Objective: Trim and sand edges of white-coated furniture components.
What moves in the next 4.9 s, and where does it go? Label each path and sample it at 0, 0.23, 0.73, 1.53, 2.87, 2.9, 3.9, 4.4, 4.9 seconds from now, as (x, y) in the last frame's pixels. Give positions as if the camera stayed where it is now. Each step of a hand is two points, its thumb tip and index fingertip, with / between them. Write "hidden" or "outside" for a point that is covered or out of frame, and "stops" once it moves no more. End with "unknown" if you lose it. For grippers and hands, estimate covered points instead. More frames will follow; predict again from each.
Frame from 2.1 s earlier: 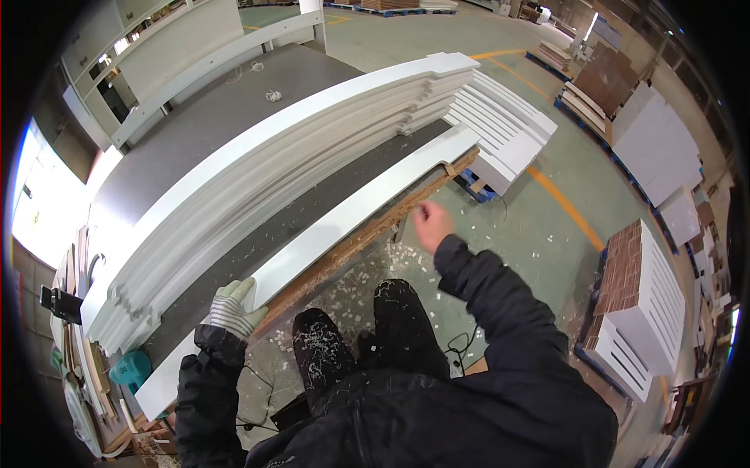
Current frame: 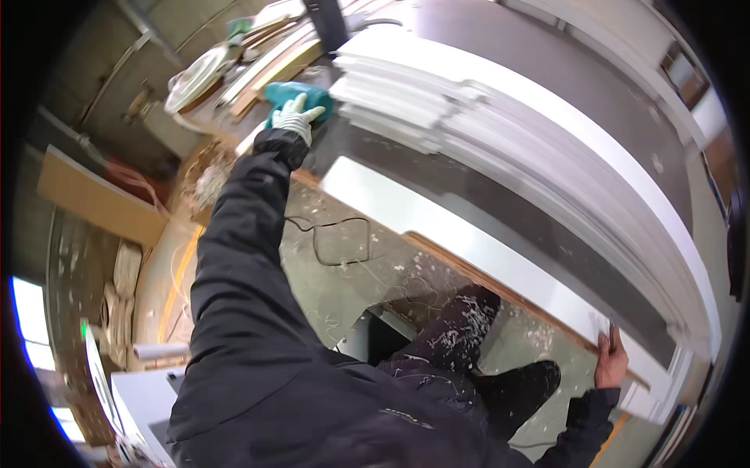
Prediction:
long white notched board: (516, 276) (537, 284) (559, 277) (596, 312) (596, 319) (596, 318) (596, 321) (599, 322) (585, 308)
thin metal scraper knife: (612, 337) (600, 321) (620, 408) (638, 397) (631, 384) (630, 387) (626, 378) (627, 398) (623, 373)
left hand: (329, 105)/(328, 96) (483, 219)/(489, 193) (489, 254)/(509, 234) (566, 314)/(590, 298) (564, 317)/(590, 305) (565, 318)/(590, 306) (568, 320)/(593, 310) (569, 319)/(594, 310) (548, 301)/(575, 290)
right hand: (606, 345)/(618, 333) (596, 332)/(606, 323) (614, 408)/(619, 400) (632, 404)/(641, 398) (626, 394)/(636, 385) (629, 398)/(639, 389) (616, 384)/(620, 382) (622, 391)/(620, 394) (615, 381)/(623, 375)

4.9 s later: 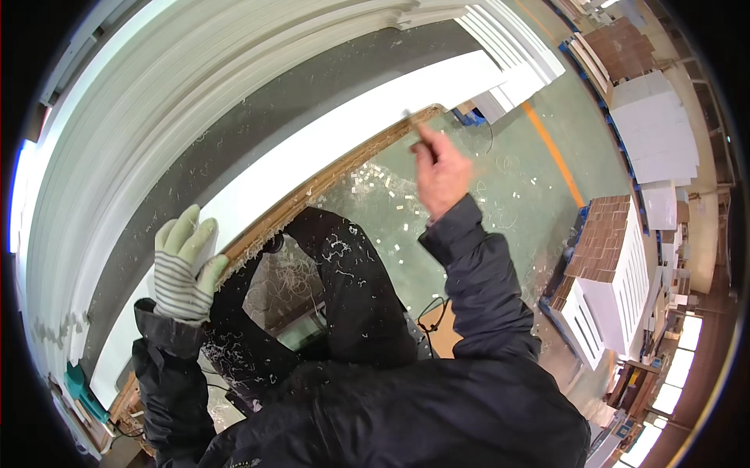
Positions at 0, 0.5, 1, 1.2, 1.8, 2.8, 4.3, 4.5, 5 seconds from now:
long white notched board: (255, 193) (260, 192) (252, 209) (259, 202) (245, 218) (240, 221) (268, 184) (268, 183) (314, 145)
thin metal scraper knife: (418, 130) (343, 187) (397, 147) (281, 230) (317, 209) (317, 203) (244, 292) (233, 289) (251, 291)
left hand: (218, 259)/(209, 221) (225, 261)/(216, 223) (229, 272)/(213, 237) (242, 264)/(224, 231) (224, 287)/(203, 266) (200, 315)/(171, 285) (226, 314)/(195, 271) (221, 311)/(194, 269) (234, 296)/(202, 248)
right hand: (423, 149)/(421, 131) (374, 191)/(368, 172) (384, 176)/(378, 157) (316, 231)/(304, 214) (323, 225)/(317, 208) (307, 240)/(301, 221) (264, 301)/(247, 290) (263, 286)/(243, 281) (272, 288)/(250, 282)

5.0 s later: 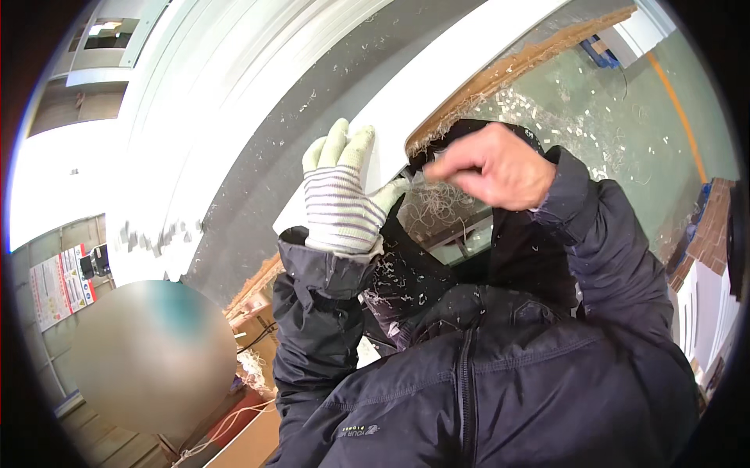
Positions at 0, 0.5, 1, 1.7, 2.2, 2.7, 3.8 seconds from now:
long white notched board: (498, 26) (496, 22) (441, 61) (405, 79) (378, 103) (332, 184) (493, 63)
thin metal scraper knife: (427, 175) (442, 142) (413, 179) (354, 237) (383, 242) (363, 253) (568, 145)
left hand: (399, 186)/(367, 126) (365, 226)/(331, 167) (350, 223)/(330, 175) (313, 221)/(310, 189) (338, 237)/(308, 189) (353, 263)/(304, 196) (325, 286)/(308, 273)
right hand: (452, 173)/(426, 164) (456, 164)/(444, 147) (421, 202)/(410, 183) (370, 256)/(350, 242) (379, 260)/(365, 241) (367, 259)/(342, 253) (537, 145)/(529, 143)

